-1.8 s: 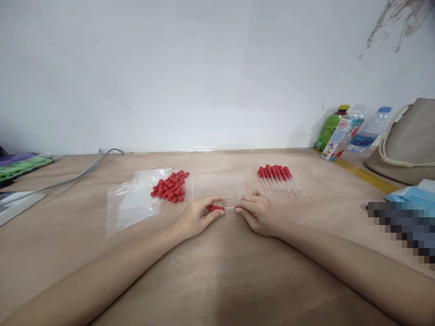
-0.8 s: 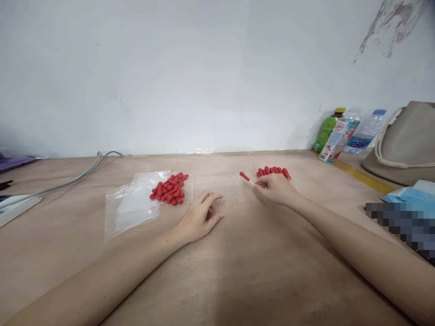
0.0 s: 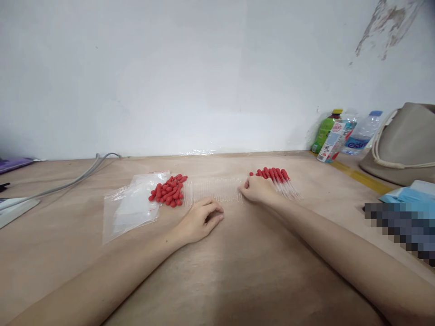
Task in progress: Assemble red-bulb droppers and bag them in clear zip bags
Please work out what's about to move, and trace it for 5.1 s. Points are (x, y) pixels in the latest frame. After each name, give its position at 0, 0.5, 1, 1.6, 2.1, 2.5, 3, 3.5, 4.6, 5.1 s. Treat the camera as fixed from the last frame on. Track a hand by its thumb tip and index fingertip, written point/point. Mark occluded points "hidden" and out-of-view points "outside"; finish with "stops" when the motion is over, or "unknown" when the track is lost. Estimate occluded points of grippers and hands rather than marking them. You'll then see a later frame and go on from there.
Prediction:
red rubber bulb: hidden hidden hidden (206, 189) (213, 206) (215, 204) (216, 212) (216, 213) (250, 169) hidden
clear dropper tube: (241, 192) (240, 179) (238, 195) (241, 192) (230, 201) (227, 205) (230, 211) (228, 213) (258, 175) hidden
left hand: (222, 215)/(225, 214) (210, 200)/(209, 202) (178, 180)/(172, 181) (197, 193)/(203, 185) (216, 207)/(218, 209) (215, 206)/(217, 207) (219, 213)/(222, 215) (221, 215)/(223, 215) (217, 215)/(221, 203) (218, 215)/(222, 209)
right hand: (241, 186)/(247, 193) (244, 182)/(246, 189) (244, 198)/(246, 199) (246, 196)/(243, 196) (240, 205)/(233, 204) (237, 210)/(230, 208) (236, 210)/(230, 213) (234, 212)/(232, 217) (256, 176)/(262, 186) (257, 178)/(260, 183)

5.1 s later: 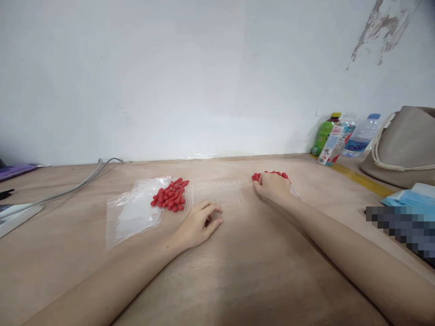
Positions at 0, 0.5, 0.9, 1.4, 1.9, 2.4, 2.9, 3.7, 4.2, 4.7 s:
red rubber bulb: hidden hidden (179, 180) (180, 177) (203, 189) (216, 209) (216, 211) (216, 218) (222, 205) (262, 174)
clear dropper tube: hidden (239, 194) (240, 180) (237, 194) (236, 199) (230, 207) (228, 212) (228, 217) (235, 210) (269, 181)
left hand: (220, 220)/(224, 213) (221, 221)/(223, 219) (188, 179)/(187, 179) (178, 181)/(182, 181) (203, 192)/(203, 190) (218, 212)/(221, 207) (220, 213)/(222, 214) (222, 221)/(224, 221) (217, 218)/(219, 203) (216, 217)/(217, 215)
right hand: (258, 182)/(261, 187) (239, 189)/(242, 188) (243, 187)/(244, 191) (244, 201)/(238, 199) (243, 204)/(240, 204) (238, 213)/(235, 212) (236, 214)/(233, 217) (233, 216)/(236, 226) (241, 210)/(239, 216) (268, 179)/(273, 187)

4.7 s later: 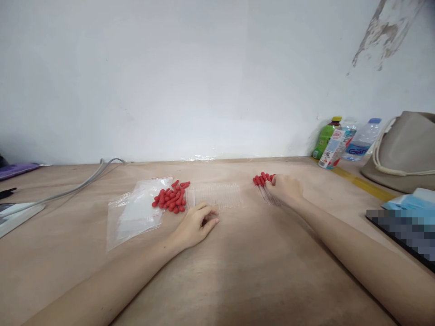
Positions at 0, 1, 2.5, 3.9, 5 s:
red rubber bulb: hidden hidden (216, 208) (217, 219) (260, 178)
clear dropper tube: hidden (240, 186) (231, 208) (230, 218) (267, 186)
left hand: (217, 219)/(219, 217) (209, 204)/(209, 204) (216, 211)/(222, 210) (223, 220)/(224, 221) (218, 219)/(220, 205)
right hand: (269, 182)/(274, 190) (243, 191)/(246, 197) (240, 212)/(238, 213) (235, 216)/(239, 225) (267, 184)/(272, 194)

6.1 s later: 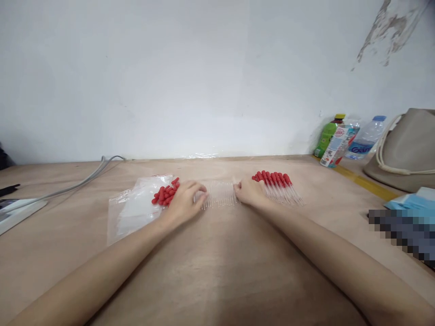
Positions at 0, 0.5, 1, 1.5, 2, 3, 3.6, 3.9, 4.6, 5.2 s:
red rubber bulb: hidden hidden (212, 197) (216, 210) (216, 216) (216, 216) (214, 215) (234, 189) (254, 179) hidden
clear dropper tube: (235, 186) (238, 197) (239, 198) (230, 208) (229, 215) (230, 215) (227, 214) (245, 196) hidden hidden
left hand: (206, 193)/(206, 194) (190, 181)/(189, 179) (212, 197)/(211, 193) (221, 215)/(217, 206) (221, 217)/(225, 218) (223, 219)/(223, 219) (221, 218)/(223, 217) (219, 216)/(218, 199) (220, 217)/(222, 206) (220, 217)/(223, 210)
right hand: (236, 185)/(239, 193) (243, 201)/(246, 203) (244, 203)/(241, 202) (238, 212)/(235, 212) (236, 214)/(233, 216) (238, 215)/(235, 218) (231, 214)/(236, 223) (249, 198)/(251, 205) (256, 186)/(259, 191) (237, 188)/(239, 189)

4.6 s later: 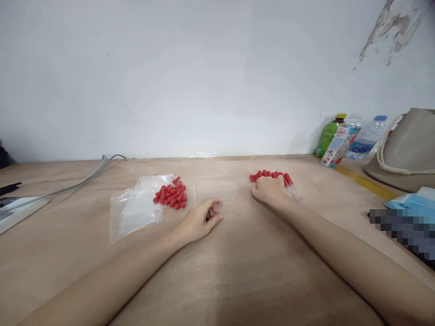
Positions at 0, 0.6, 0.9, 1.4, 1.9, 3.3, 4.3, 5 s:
red rubber bulb: (177, 180) (177, 180) (177, 180) (177, 181) (201, 173) (217, 216) (216, 219) (218, 213)
clear dropper tube: hidden (236, 192) (236, 179) (237, 199) (237, 199) (231, 214) (228, 218) (229, 212)
left hand: (221, 216)/(223, 205) (221, 217)/(224, 209) (217, 207)/(218, 203) (178, 182)/(173, 181) (200, 175)/(199, 174) (223, 218)/(224, 222) (224, 221)/(226, 220) (220, 212)/(221, 222)
right hand: (257, 185)/(260, 191) (238, 188)/(240, 188) (239, 185)/(242, 187) (244, 203)/(243, 202) (244, 202)/(241, 203) (241, 215)/(234, 218) (232, 218)/(232, 227) (235, 212)/(236, 217)

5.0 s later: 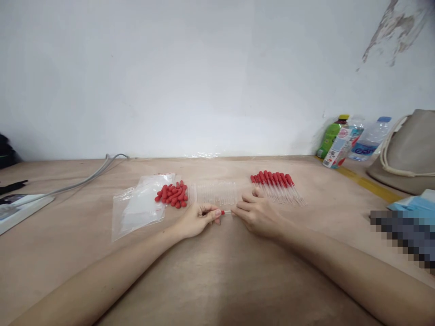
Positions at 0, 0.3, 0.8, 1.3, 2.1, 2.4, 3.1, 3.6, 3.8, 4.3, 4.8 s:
red rubber bulb: (218, 213) (253, 171) hidden hidden hidden hidden hidden hidden hidden hidden hidden
clear dropper tube: (230, 212) (260, 180) hidden hidden hidden hidden hidden hidden hidden hidden hidden
red rubber bulb: hidden hidden hidden hidden hidden hidden hidden (188, 176) (189, 175) (200, 171) (212, 202)
clear dropper tube: hidden hidden hidden hidden hidden hidden hidden hidden (248, 192) (238, 183) (228, 200)
pile of red rubber bulbs: (173, 195) (173, 195) (173, 195) (174, 190) (179, 190) (184, 190) (197, 193) (192, 193) stops
row of clear dropper tubes: (212, 193) (212, 193) (212, 193) (214, 193) (224, 193) stops
stack of clear zip bags: (140, 205) (140, 205) (140, 205) (140, 205) (144, 199) (144, 201) (154, 195) (161, 209) stops
left hand: (221, 211)/(222, 221) (223, 220)/(224, 207) (222, 221)/(224, 214) (198, 197)/(190, 181) (208, 198)/(204, 190) (201, 192)/(198, 186) (201, 184)/(199, 181) (189, 179)/(194, 180) (191, 179)/(193, 180) (198, 174)/(203, 164) (218, 204)/(212, 202)
right hand: (235, 212)/(237, 216) (259, 182)/(264, 191) (258, 181)/(265, 190) (238, 190)/(241, 193) (253, 189)/(253, 194) (253, 190)/(254, 194) (254, 188)/(254, 191) (254, 186)/(257, 190) (253, 187)/(255, 191) (242, 185)/(242, 185) (235, 202)/(231, 202)

